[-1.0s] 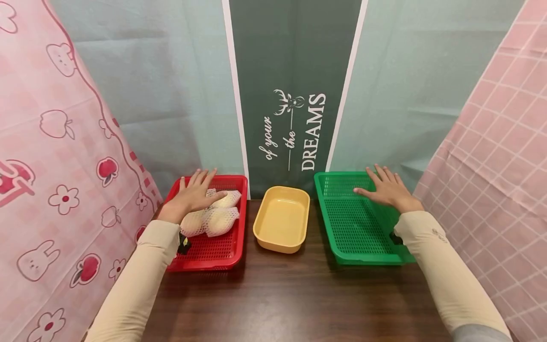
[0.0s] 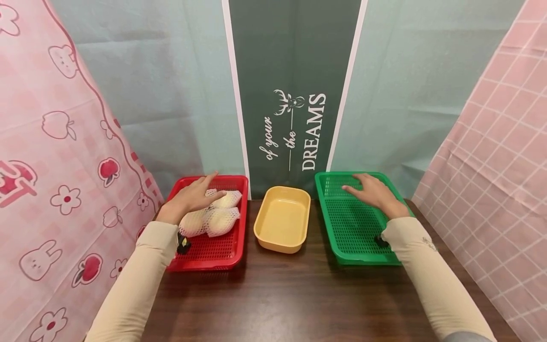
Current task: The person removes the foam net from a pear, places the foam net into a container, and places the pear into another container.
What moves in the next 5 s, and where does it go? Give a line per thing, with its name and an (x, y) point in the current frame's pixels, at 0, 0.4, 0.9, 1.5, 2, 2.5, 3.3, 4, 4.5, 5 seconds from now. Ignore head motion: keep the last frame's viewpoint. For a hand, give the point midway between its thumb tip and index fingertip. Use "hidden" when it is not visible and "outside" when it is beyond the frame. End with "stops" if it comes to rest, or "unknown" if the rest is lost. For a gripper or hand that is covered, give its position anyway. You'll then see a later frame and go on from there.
left hand: (224, 183) (227, 186) (229, 196) (232, 199) (233, 200) (235, 202) (234, 209) (233, 214) (231, 220) (230, 223)
right hand: (355, 181) (344, 185) (326, 191) (299, 198) (287, 200) (271, 202) (250, 210) (246, 211) stops

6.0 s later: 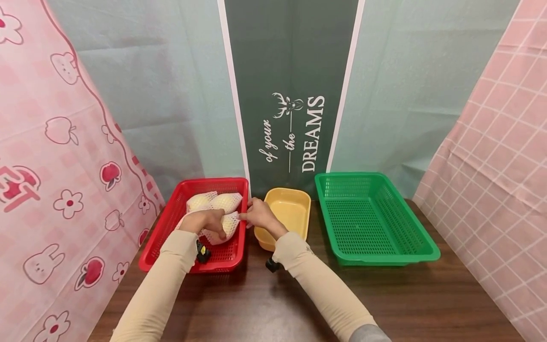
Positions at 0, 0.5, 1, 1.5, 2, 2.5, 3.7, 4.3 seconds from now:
yellow pear: (220, 228) (220, 228) (221, 223) (222, 215) (222, 208) (224, 203) (233, 196) (238, 194)
white foam net: (222, 228) (222, 228) (223, 223) (224, 214) (224, 208) (226, 203) (234, 195) (239, 193)
left hand: (229, 229) (230, 226) (229, 222) (229, 217) (229, 210) (230, 209) (241, 199) (247, 196)
right hand: (245, 215) (245, 215) (246, 214) (246, 214) (245, 214) (247, 212) (248, 205) (253, 201)

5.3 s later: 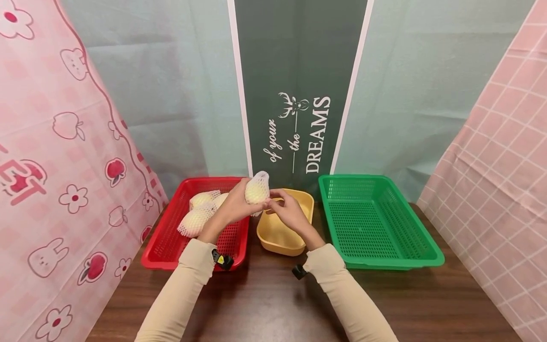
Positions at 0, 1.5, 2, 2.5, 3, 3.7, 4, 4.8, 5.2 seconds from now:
yellow pear: (256, 192) (276, 191) (279, 193) (279, 192) (280, 193) stops
white foam net: (256, 191) (276, 189) (279, 191) (280, 190) (281, 191) (284, 193) stops
left hand: (266, 195) (285, 193) (285, 194) (285, 194) (287, 193) (289, 194) stops
right hand: (271, 198) (293, 195) (298, 195) (298, 195) (300, 195) (309, 181) (310, 179) (306, 188) (303, 191)

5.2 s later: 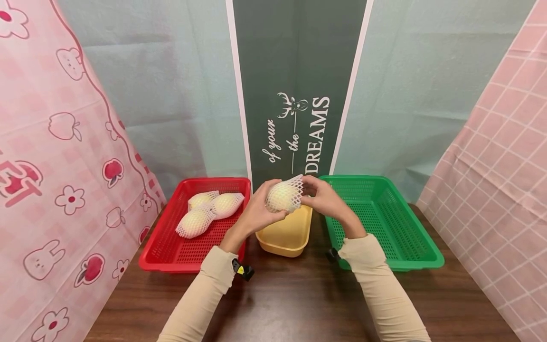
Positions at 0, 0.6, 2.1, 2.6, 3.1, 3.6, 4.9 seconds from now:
yellow pear: (282, 196) (287, 194) (295, 190) (299, 189) (301, 189) (304, 188) (310, 186)
white foam net: (285, 195) (286, 194) (291, 191) (293, 190) (296, 190) stops
right hand: (301, 192) (298, 193) (309, 190) (312, 189) (314, 187) (315, 186) (321, 184)

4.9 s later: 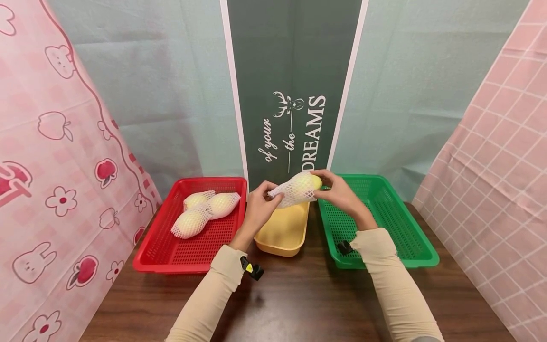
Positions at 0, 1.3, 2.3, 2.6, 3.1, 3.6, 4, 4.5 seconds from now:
yellow pear: (306, 185) (320, 184) (330, 185) (333, 185) (336, 188) (335, 190) stops
white foam net: (296, 189) (296, 192) (294, 195) (292, 196) (291, 198) (290, 198) (289, 199) (288, 204)
left hand: (286, 193) (286, 195) (285, 198) (285, 198) (283, 197) (283, 200) (284, 202) (285, 208)
right hand: (317, 183) (328, 182) (338, 181) (340, 182) (342, 184) (342, 185) stops

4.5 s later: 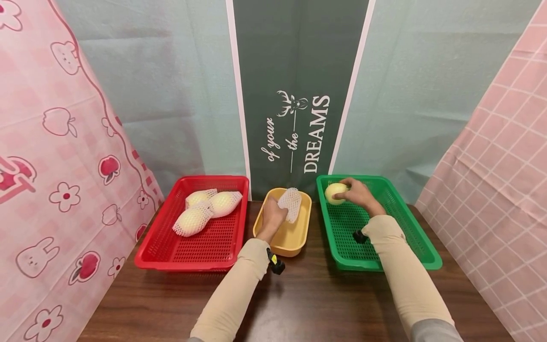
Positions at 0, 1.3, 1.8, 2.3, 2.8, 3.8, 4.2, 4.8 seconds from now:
white foam net: (290, 204) (290, 215) stops
left hand: (287, 208) (289, 223) (288, 225) (288, 227) (286, 224) (285, 218) (285, 215) (283, 212)

